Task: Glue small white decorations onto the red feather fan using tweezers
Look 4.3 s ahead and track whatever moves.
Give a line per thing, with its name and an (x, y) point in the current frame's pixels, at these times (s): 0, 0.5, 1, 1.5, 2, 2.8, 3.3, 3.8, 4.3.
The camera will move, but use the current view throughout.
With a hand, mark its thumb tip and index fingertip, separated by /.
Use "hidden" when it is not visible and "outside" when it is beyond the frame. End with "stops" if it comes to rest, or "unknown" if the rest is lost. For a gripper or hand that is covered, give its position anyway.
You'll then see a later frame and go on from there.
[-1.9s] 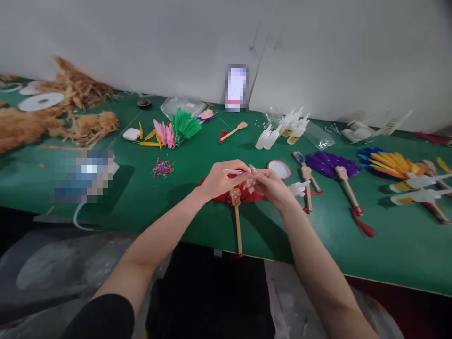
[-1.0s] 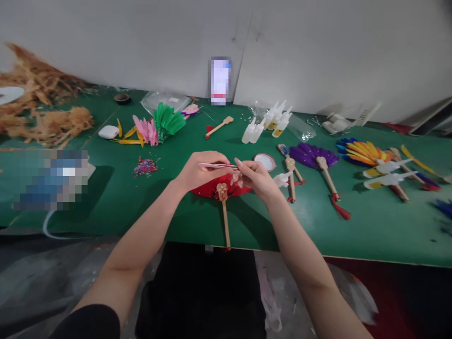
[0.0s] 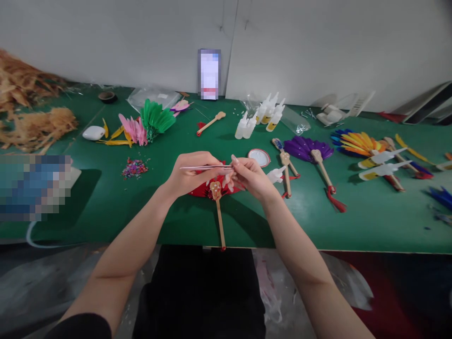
pink tweezers: (203, 168) (205, 172) (205, 171) (199, 168) (207, 165) (202, 157) (182, 112) (175, 109) (189, 114)
small white glue bottle with yellow label: (275, 176) (275, 176) (275, 176) (275, 176) (275, 176) (297, 159) hidden hidden hidden
left hand: (227, 173)/(223, 173) (226, 174)/(225, 176) (223, 171)/(224, 176) (226, 170)/(223, 175) (216, 148)/(209, 179) (201, 151)/(203, 165) (176, 118)/(167, 110) (173, 118)/(158, 108) (183, 120)/(176, 111)
right hand: (233, 159)/(229, 181) (232, 160)/(229, 182) (231, 160)/(227, 183) (235, 161)/(224, 186) (309, 155)/(284, 164) (290, 167)/(281, 166) unknown

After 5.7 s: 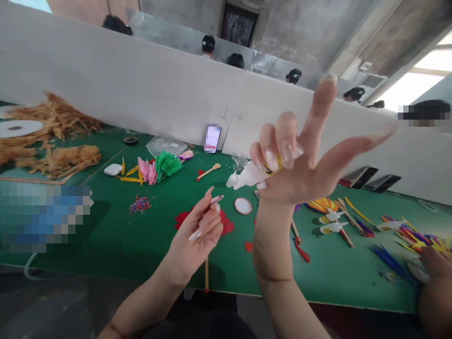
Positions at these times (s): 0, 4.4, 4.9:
left hand: (207, 197)/(212, 209) (205, 198)/(199, 214) (205, 198)/(196, 220)

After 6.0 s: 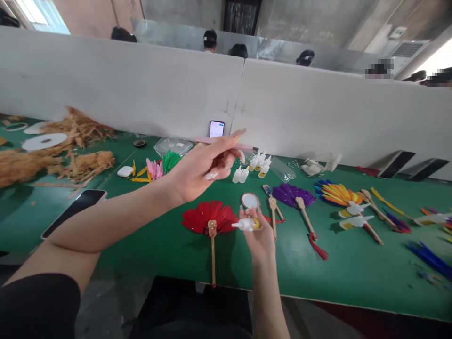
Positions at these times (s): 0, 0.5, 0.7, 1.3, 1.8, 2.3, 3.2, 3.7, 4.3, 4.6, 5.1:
pink tweezers: (226, 145) (235, 156) (233, 162) (231, 178) (232, 183) (227, 191) (208, 192) (203, 198) (208, 197) stops
small white glue bottle with yellow label: (247, 225) (246, 220) (247, 217) (256, 218) (263, 222) (279, 214) (262, 226) (256, 220) stops
left hand: (241, 131)/(245, 157) (255, 149)/(254, 178) (254, 157)/(251, 182) (247, 176)/(241, 197) (250, 182)/(243, 201) (245, 187)/(238, 209) (222, 192)/(213, 207) (213, 198)/(205, 209) (217, 199)/(213, 203) (217, 199)/(214, 201) (219, 197)/(212, 205)
right hand: (255, 208)/(257, 208) (253, 209)/(244, 226) (257, 207)/(246, 228) (264, 212)/(250, 221) (272, 213)/(257, 222) (287, 212)/(271, 209) (251, 229)/(258, 223) (249, 221)/(258, 215) (257, 237)/(265, 229) (235, 224)/(232, 221) (225, 219)/(221, 212)

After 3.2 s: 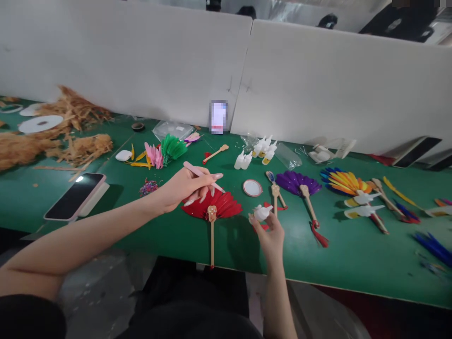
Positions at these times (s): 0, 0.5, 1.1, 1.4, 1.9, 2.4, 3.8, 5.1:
pink tweezers: (203, 176) (201, 183) (207, 183) stops
left hand: (220, 177)/(209, 192) (212, 184)/(203, 195) (217, 185)/(212, 189) (217, 185)/(213, 187) (219, 183)/(212, 191) (219, 184)/(214, 187) stops
right hand: (251, 217)/(258, 211) (249, 208)/(259, 202) (256, 225)/(265, 217) (234, 211)/(232, 207) (224, 206)/(220, 198) (220, 207)/(218, 198) (215, 206)/(217, 197) (214, 205)/(216, 196)

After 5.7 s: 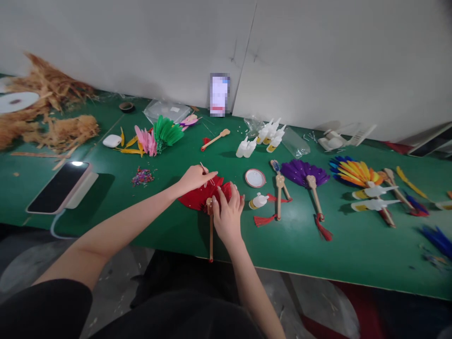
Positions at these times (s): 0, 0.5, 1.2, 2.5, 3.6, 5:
pink tweezers: (207, 173) (206, 174) (206, 174) (163, 156) (186, 200) (188, 195)
left hand: (217, 174)/(211, 178) (216, 175)/(211, 177) (215, 175)/(211, 177) (182, 151)/(173, 172) (195, 186)/(188, 210) (186, 195)/(200, 189)
right hand: (216, 199)/(218, 188) (213, 199)/(216, 185) (208, 197)/(215, 185) (238, 202)/(250, 186) (200, 216)/(208, 209) (231, 194)/(200, 195)

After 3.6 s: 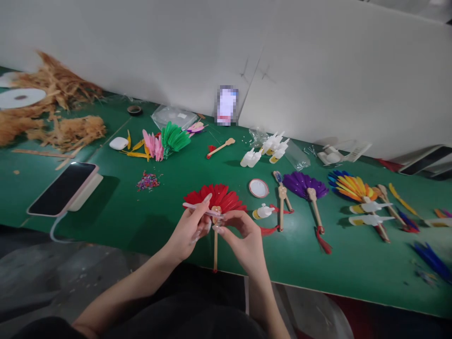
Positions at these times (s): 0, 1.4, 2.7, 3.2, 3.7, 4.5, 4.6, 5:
pink tweezers: (202, 210) (203, 204) (193, 201) (200, 209) (195, 218) (195, 218) (195, 218) (198, 231)
left hand: (212, 197)/(203, 220) (202, 205)/(213, 199) (194, 202)/(204, 194) (203, 210)/(215, 204) (199, 219)/(212, 214) (211, 217)/(221, 213) (211, 216)/(220, 214) (218, 226)/(213, 227)
right hand: (215, 227)/(222, 220) (248, 207)/(216, 206) (234, 235)/(214, 207) unknown

